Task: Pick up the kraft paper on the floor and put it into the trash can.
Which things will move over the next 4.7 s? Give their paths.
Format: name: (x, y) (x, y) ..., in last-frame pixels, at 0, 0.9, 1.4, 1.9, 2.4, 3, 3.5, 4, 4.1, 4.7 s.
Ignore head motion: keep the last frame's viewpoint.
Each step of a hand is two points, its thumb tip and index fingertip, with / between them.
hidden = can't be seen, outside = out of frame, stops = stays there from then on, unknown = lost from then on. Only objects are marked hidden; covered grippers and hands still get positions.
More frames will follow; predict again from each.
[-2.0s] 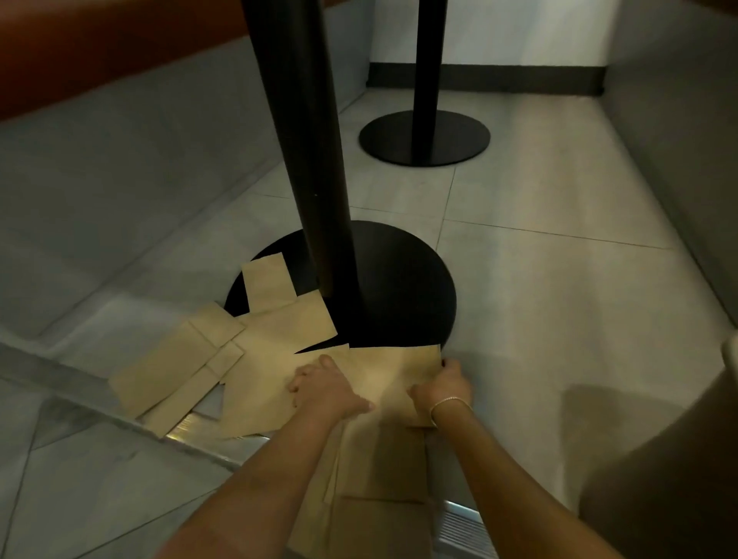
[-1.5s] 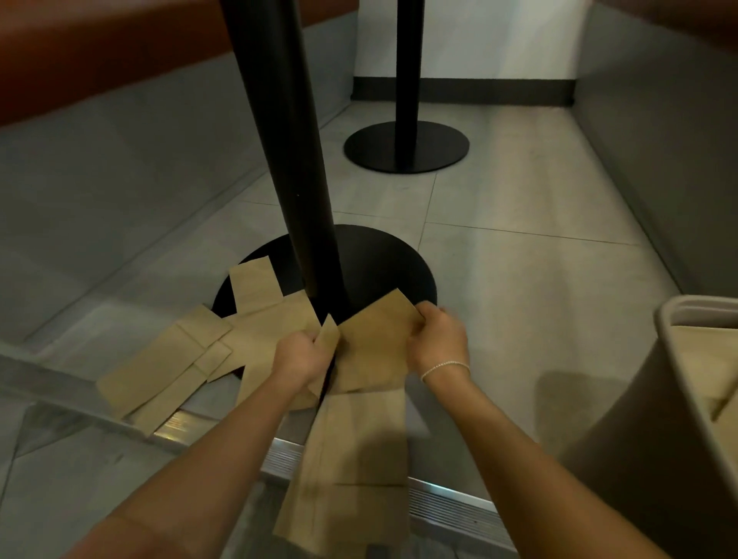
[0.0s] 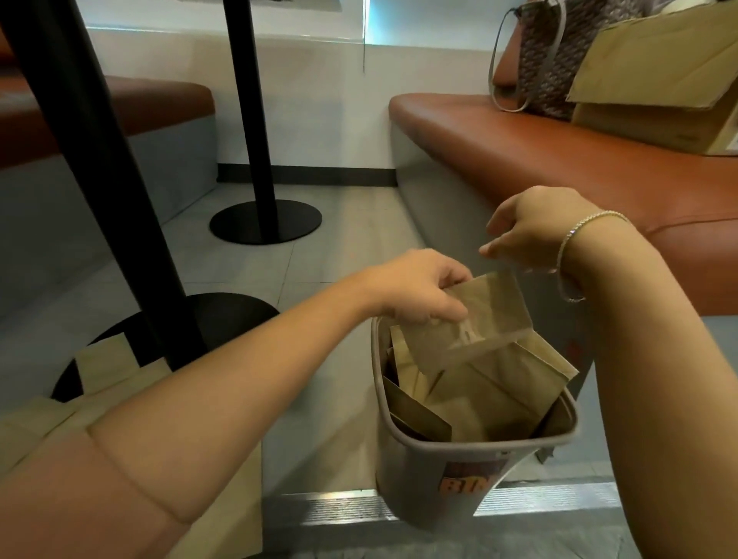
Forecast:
kraft paper bag: (467, 326) (462, 275) (466, 315) (452, 339) hidden hidden hidden hidden hidden hidden
stack of kraft paper bags: (231, 507) (231, 507) (231, 507) (231, 507) (212, 503) (228, 424) (293, 224) (466, 239) (473, 269) (398, 343)
left hand: (463, 314)/(475, 308) (375, 246)/(382, 233) (350, 269)/(354, 260) (253, 389)/(247, 382) (184, 477)/(164, 466) (202, 416)/(209, 400) (258, 219)/(246, 209) (413, 238)/(408, 222) (414, 259)/(409, 241) (315, 270)/(310, 259)
right hand: (475, 247)/(486, 240) (478, 249)/(458, 246) (480, 266)/(464, 266) (252, 383)/(265, 362) (232, 463)/(271, 431) (231, 392)/(256, 373) (303, 196)/(318, 193) (474, 211)/(492, 195) (479, 238)/(492, 226) (307, 252)/(338, 228)

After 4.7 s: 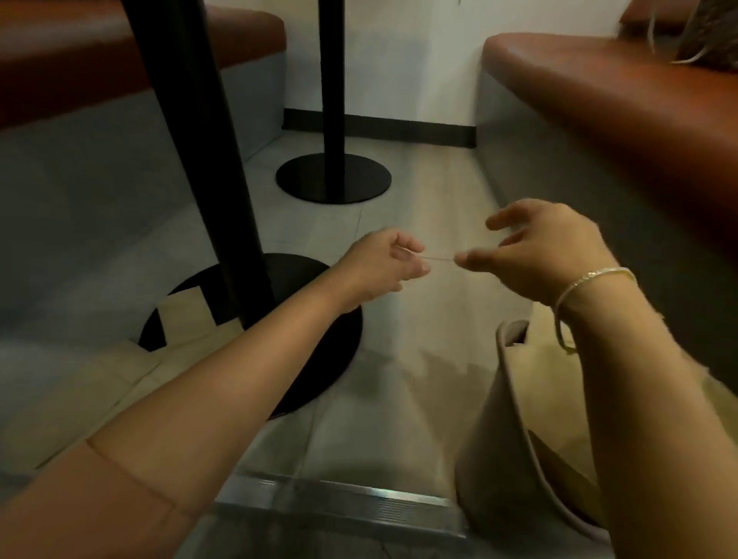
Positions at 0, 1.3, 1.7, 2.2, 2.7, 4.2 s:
flat kraft paper piece: (75, 398) (62, 411) (209, 346) (228, 353) (269, 329) (651, 389)
flat kraft paper piece: (92, 433) (92, 433) (92, 433) (76, 440) (182, 305) hidden
left hand: (429, 264)/(423, 249) (113, 369)/(110, 372) (211, 330)/(216, 333) (157, 382)/(126, 386) (165, 306)/(172, 296) (519, 271)/(527, 262)
right hand: (441, 250)/(473, 218) (230, 412)/(229, 384) (236, 332)/(241, 318) (275, 329)/(266, 330) (317, 308)/(295, 294) (632, 315)/(616, 285)

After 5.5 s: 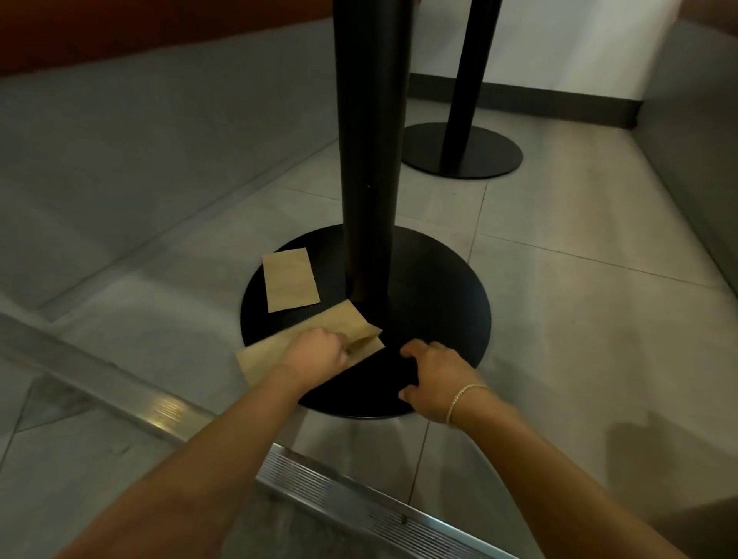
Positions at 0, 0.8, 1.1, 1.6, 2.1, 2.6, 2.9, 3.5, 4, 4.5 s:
flat kraft paper bag: (309, 340) (374, 337) (383, 322) (384, 322) (407, 303) (418, 323) (449, 319) (568, 337) outside hidden
small kraft paper piece: (291, 279) (289, 277) (284, 281) (290, 290) (290, 296) (384, 315) (446, 295) (532, 295) outside outside
flat kraft paper bag: (362, 349) (362, 349) (362, 349) (362, 349) (362, 349) (362, 349) (332, 368) (389, 402) outside hidden
left hand: (342, 349)/(342, 349) (311, 309)/(299, 289) (287, 305)/(287, 301) (289, 317)/(286, 303) (275, 312)/(282, 297) (397, 299)/(397, 303) (367, 339)/(350, 311) (404, 369)/(400, 354) (680, 239)/(711, 192) outside
right hand: (402, 388)/(398, 346) (420, 328)/(416, 328) (431, 319)/(426, 320) (434, 315)/(431, 316) (453, 294)/(443, 291) (423, 300)/(421, 296) (476, 301)/(469, 303) (600, 323)/(590, 321) outside unknown

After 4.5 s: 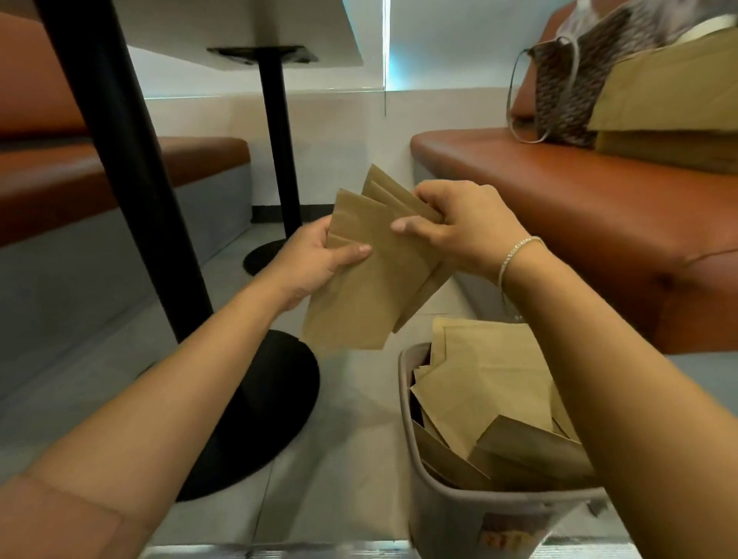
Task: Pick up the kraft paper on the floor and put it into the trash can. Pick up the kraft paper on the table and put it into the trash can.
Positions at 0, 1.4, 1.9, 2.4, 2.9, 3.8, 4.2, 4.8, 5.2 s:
flat kraft paper bag: (367, 277) (626, 107) (626, 107) (626, 107) hidden hidden hidden hidden hidden
left hand: (376, 246)/(371, 225) (472, 332)/(428, 327) (555, 29)/(514, 67) outside outside outside outside outside outside
right hand: (389, 219)/(404, 220) (566, 288)/(525, 292) outside outside outside outside outside outside outside

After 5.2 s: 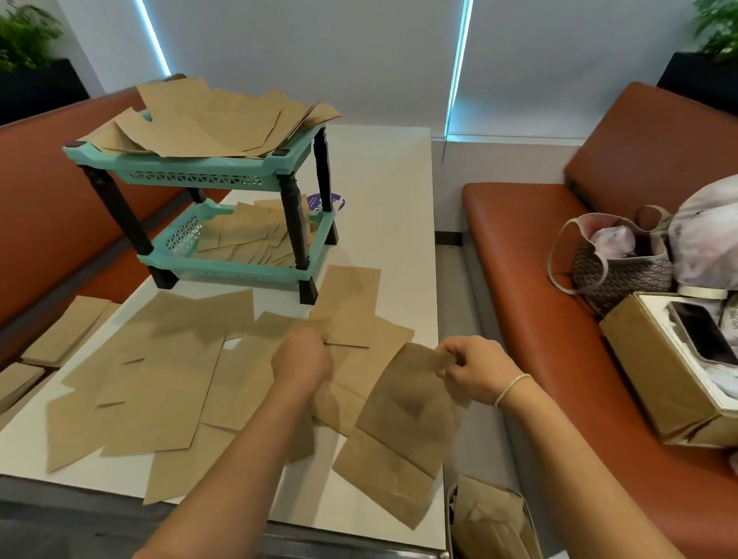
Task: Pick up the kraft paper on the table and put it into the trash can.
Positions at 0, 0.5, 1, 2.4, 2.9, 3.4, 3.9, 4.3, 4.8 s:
large kraft paper bag: (401, 429) (480, 356) (560, 499) (505, 528) hidden hidden hidden hidden hidden
kraft paper sheet: (274, 360) (409, 277) (537, 386) (538, 521) (508, 498) hidden hidden hidden hidden
kraft paper sheet: (346, 305) (346, 305) (346, 305) (346, 305) (346, 305) (346, 305) (352, 304) (350, 300) (354, 280)
large kraft paper bag: (363, 371) (363, 371) (363, 371) (363, 371) (363, 371) (363, 371) (369, 381) (368, 376) (436, 337)
left hand: (310, 342)/(314, 347) (373, 262)/(384, 246) (513, 371)/(513, 362) (506, 416)/(495, 401) (500, 400)/(493, 387) (375, 329)/(360, 322) (352, 326)/(307, 318) (329, 325)/(313, 309) (342, 274)/(344, 282)
right hand: (444, 366)/(432, 370) (521, 312)/(509, 316) (602, 494)/(568, 479) (575, 522)/(548, 505) (521, 481)/(508, 469) (453, 341)/(445, 338) (378, 352)/(401, 321) (395, 333)/(402, 337) (466, 305)/(469, 309)

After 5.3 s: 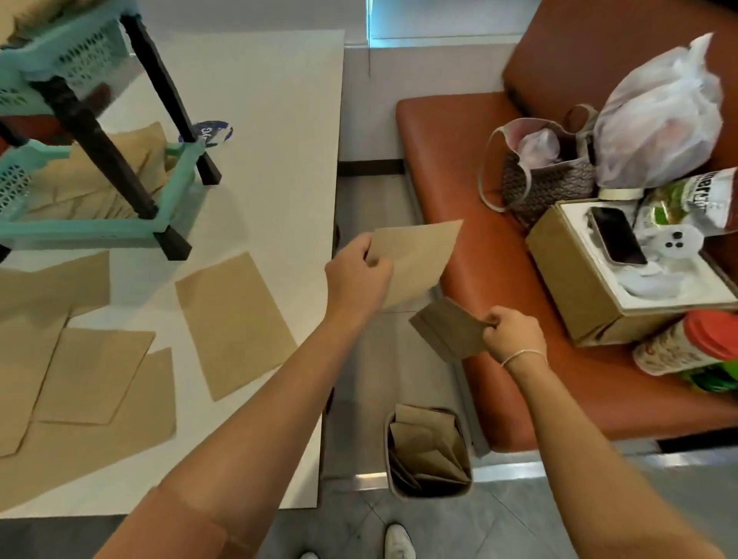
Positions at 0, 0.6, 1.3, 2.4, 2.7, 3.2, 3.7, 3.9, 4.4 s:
kraft paper sheet: (413, 260) (427, 327) (423, 341) (420, 438) (414, 437) hidden hidden hidden hidden
large kraft paper bag: (450, 328) (443, 436) (438, 429) hidden hidden hidden hidden hidden hidden
flat kraft paper bag: (234, 325) (234, 325) (234, 325) (234, 325) (234, 325) (234, 325) (148, 339) (135, 340) (143, 334)
kraft paper sheet: (92, 376) (92, 376) (92, 376) (92, 376) (92, 376) (92, 376) (115, 350) (124, 347) (165, 329)
left hand: (384, 253)/(384, 240) (398, 311)/(404, 300) (409, 337)/(422, 330) (407, 359)/(398, 337) (400, 336)/(401, 319) (213, 326)/(200, 304) (154, 348)/(105, 356) (160, 359)/(120, 351) (145, 349)/(138, 319)
right hand: (493, 331)/(476, 324) (472, 428)/(456, 423) (430, 347)/(447, 306) (450, 437)/(437, 422) (431, 411)/(420, 396) (280, 307)/(306, 279) (247, 374)/(278, 351) (249, 370)/(270, 358) (284, 348)/(289, 339)

